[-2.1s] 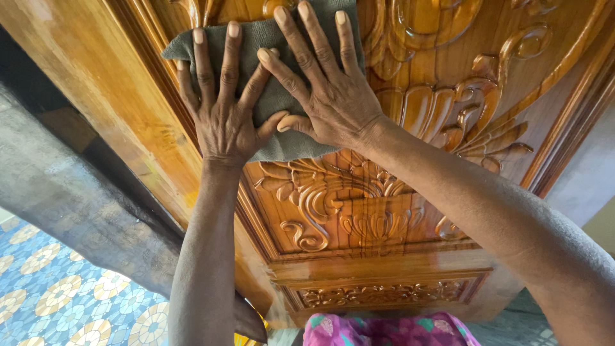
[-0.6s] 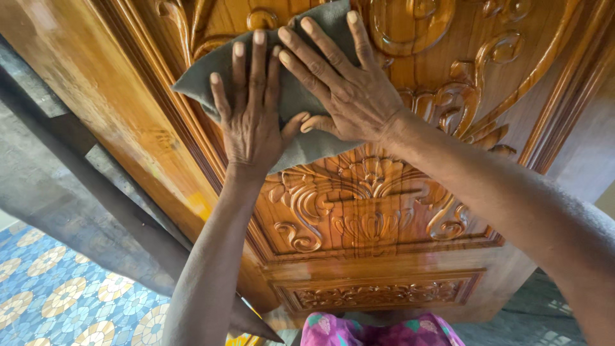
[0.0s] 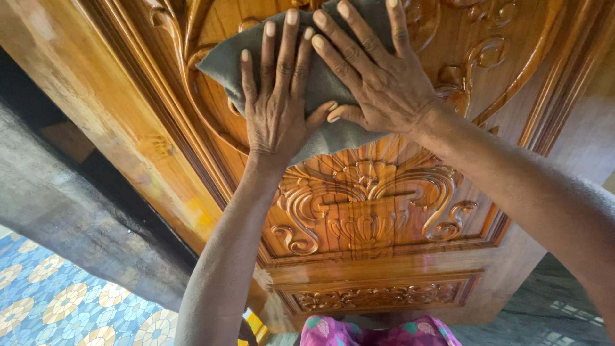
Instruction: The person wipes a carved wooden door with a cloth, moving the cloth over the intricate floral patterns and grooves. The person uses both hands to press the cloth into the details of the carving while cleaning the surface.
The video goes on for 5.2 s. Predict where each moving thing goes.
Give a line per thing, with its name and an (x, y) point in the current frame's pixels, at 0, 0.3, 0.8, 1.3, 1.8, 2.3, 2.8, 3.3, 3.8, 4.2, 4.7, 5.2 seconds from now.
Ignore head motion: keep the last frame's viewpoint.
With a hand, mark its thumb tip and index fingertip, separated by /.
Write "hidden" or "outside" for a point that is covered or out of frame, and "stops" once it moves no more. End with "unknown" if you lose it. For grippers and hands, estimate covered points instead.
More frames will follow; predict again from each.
grey-green cloth: (309, 79) (335, 74) (390, 51) (456, 31) (499, 24) (482, 31) (473, 42) (453, 61) (416, 62) (378, 58) (338, 65) (286, 80)
left hand: (344, 106)/(306, 35) (370, 101)/(333, 24) (411, 69)/outside (461, 53)/outside (500, 48)/outside (493, 56)/outside (486, 72)/outside (463, 108)/(480, 21) (428, 103)/(434, 24) (399, 99)/(396, 23) (362, 107)/(346, 30) (309, 112)/(286, 47)
right hand: (323, 122)/(316, 40) (346, 116)/(344, 31) (390, 85)/outside (443, 63)/outside (548, 55)/outside (464, 81)/outside (454, 90)/outside (438, 112)/(483, 30) (406, 114)/(432, 35) (376, 112)/(392, 33) (340, 115)/(343, 38) (297, 126)/(285, 54)

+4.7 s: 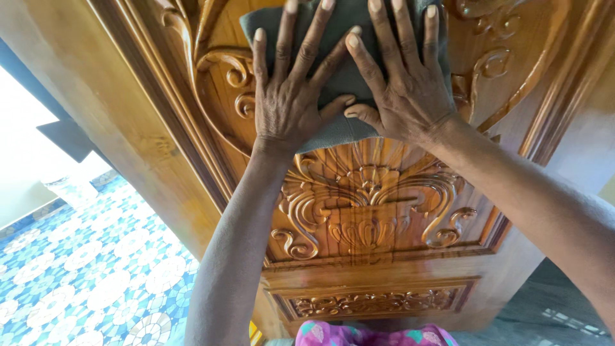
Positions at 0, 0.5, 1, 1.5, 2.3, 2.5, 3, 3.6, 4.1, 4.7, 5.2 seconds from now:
grey-green cloth: (344, 67) (293, 80) (275, 90) (269, 92) (224, 103) (222, 105) (233, 110) (228, 106) (243, 81) (295, 42) (342, 24)
left hand: (366, 108)/(352, 33) (314, 112)/(294, 48) (294, 122)/(272, 58) (286, 121)/(259, 54) (227, 132)/(191, 77) (218, 142)/(178, 103) (357, 220)/(346, 172) (251, 153)/(185, 116) (264, 128)/(205, 73) (329, 101)/(270, 47) (369, 70)/outside
right hand: (344, 115)/(349, 41) (301, 126)/(292, 55) (282, 133)/(265, 66) (273, 138)/(254, 64) (226, 148)/(194, 84) (222, 152)/(195, 82) (209, 150)/(184, 93) (210, 145)/(191, 85) (241, 126)/(216, 67) (290, 95)/(287, 3) (346, 63)/outside

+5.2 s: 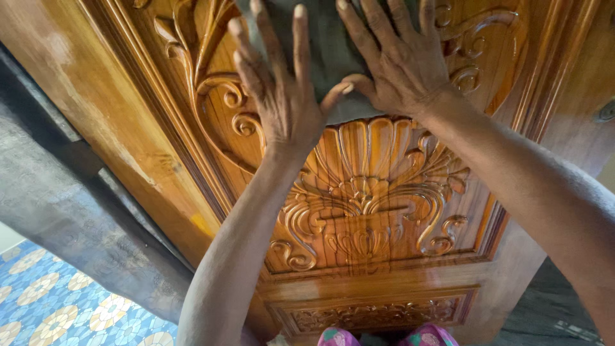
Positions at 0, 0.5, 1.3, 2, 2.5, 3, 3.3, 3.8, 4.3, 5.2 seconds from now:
grey-green cloth: (332, 46) (395, 22) (434, 15) (407, 9) outside (471, 5) (459, 26) (424, 56) (374, 48) (283, 63)
left hand: (358, 87)/(294, 19) (413, 48)/outside (428, 40)/outside (426, 46)/outside (469, 19)/outside unknown
right hand: (337, 82)/(345, 4) (392, 42)/outside (497, 2)/outside (401, 65)/outside (444, 43)/outside (466, 52)/outside (453, 79)/outside (416, 121)/(419, 51) (376, 110)/(371, 44) (302, 95)/(287, 38)

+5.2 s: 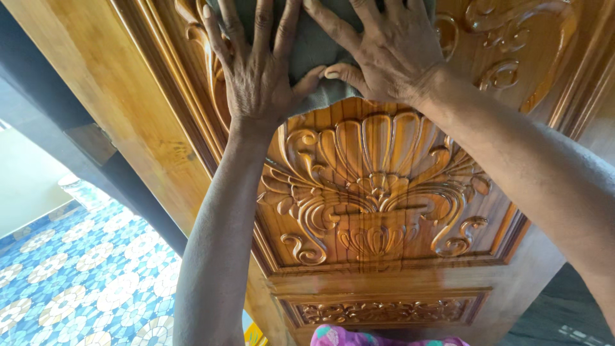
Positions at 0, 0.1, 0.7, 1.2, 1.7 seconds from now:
grey-green cloth: (315, 40) (311, 42) (277, 60) (268, 71) (260, 69)
left hand: (335, 68)/outside (330, 70)/outside (303, 93)/(259, 20) (287, 102)/(243, 34) (283, 86)/(230, 26)
right hand: (332, 77)/(322, 14) (324, 78)/(315, 14) (293, 104)/(275, 44) (283, 109)/(264, 58) (265, 110)/(250, 54)

